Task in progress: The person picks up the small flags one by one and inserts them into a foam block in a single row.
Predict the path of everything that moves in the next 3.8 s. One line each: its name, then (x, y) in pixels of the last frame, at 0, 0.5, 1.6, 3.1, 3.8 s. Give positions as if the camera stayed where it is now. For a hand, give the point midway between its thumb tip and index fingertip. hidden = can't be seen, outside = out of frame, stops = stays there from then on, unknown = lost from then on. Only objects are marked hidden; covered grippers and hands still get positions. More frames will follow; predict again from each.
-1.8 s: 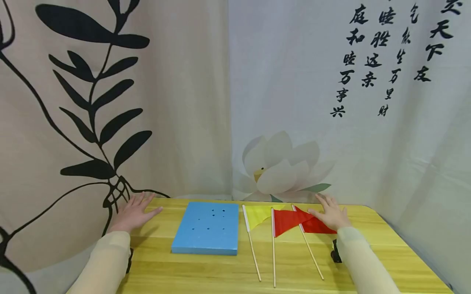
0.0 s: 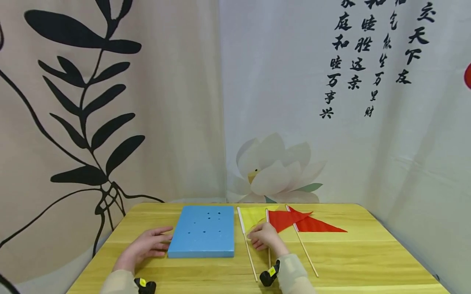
yellow pennant flag: (247, 220) (247, 220) (248, 219) (252, 174) (242, 166)
right hand: (244, 236) (242, 240) (243, 234) (244, 192) (226, 186)

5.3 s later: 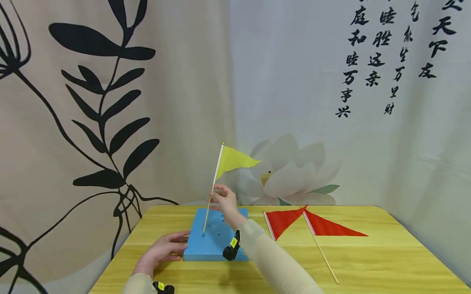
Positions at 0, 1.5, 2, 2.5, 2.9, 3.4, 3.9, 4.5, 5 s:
yellow pennant flag: (224, 165) (218, 171) (222, 172) (224, 174) (214, 174) (218, 180) (223, 180) stops
right hand: (207, 190) (203, 201) (205, 201) (205, 203) (199, 205) (201, 206) (212, 208) (267, 228) (272, 244)

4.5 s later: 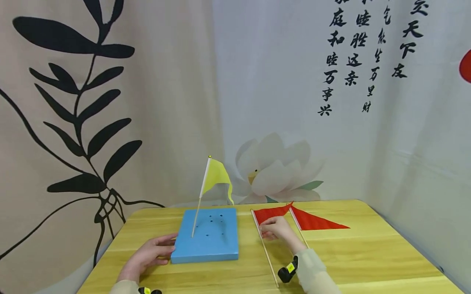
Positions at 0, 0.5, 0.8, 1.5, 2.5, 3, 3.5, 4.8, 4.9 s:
red pennant flag: (263, 217) (263, 217) (265, 222) (268, 218) (275, 213) (276, 180) (269, 163) (227, 168) (226, 170)
left hand: (173, 241) (173, 241) (173, 240) (173, 241) (172, 253) stops
right hand: (255, 226) (260, 242) (261, 246) (262, 239) (265, 224) (265, 198) (252, 185) (207, 196) (207, 198)

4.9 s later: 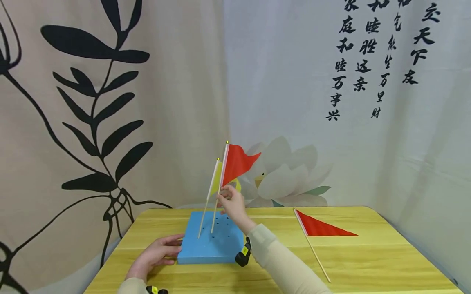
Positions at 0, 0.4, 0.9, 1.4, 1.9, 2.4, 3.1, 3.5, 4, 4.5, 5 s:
red pennant flag: (232, 168) (230, 173) (229, 175) (230, 177) (228, 178) (234, 179) (233, 183) stops
right hand: (213, 193) (213, 196) (213, 198) (213, 201) (212, 203) (214, 202) (214, 207) (228, 210) (283, 218) (306, 229) (307, 243)

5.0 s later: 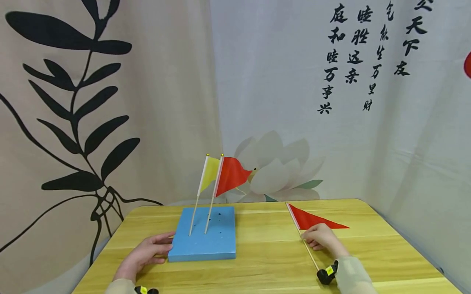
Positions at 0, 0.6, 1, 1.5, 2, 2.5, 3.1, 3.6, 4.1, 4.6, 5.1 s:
red pennant flag: (303, 219) (303, 219) (302, 220) (300, 220) (298, 217) (297, 206) (296, 180) (278, 170) (261, 162) (242, 163) (234, 165)
right hand: (298, 238) (300, 239) (297, 236) (291, 230) (290, 224) (293, 204) (285, 194) (263, 187) (245, 179) (227, 181) (220, 185)

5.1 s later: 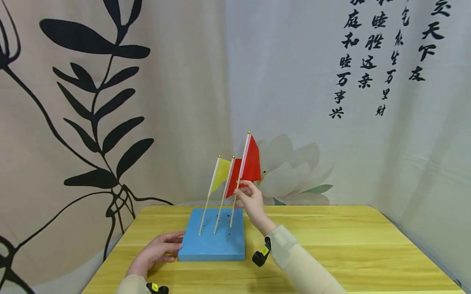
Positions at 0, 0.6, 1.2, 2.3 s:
red pennant flag: (249, 166) (247, 170) (245, 175) (244, 181)
right hand: (231, 186) (231, 189) (230, 194) (229, 202)

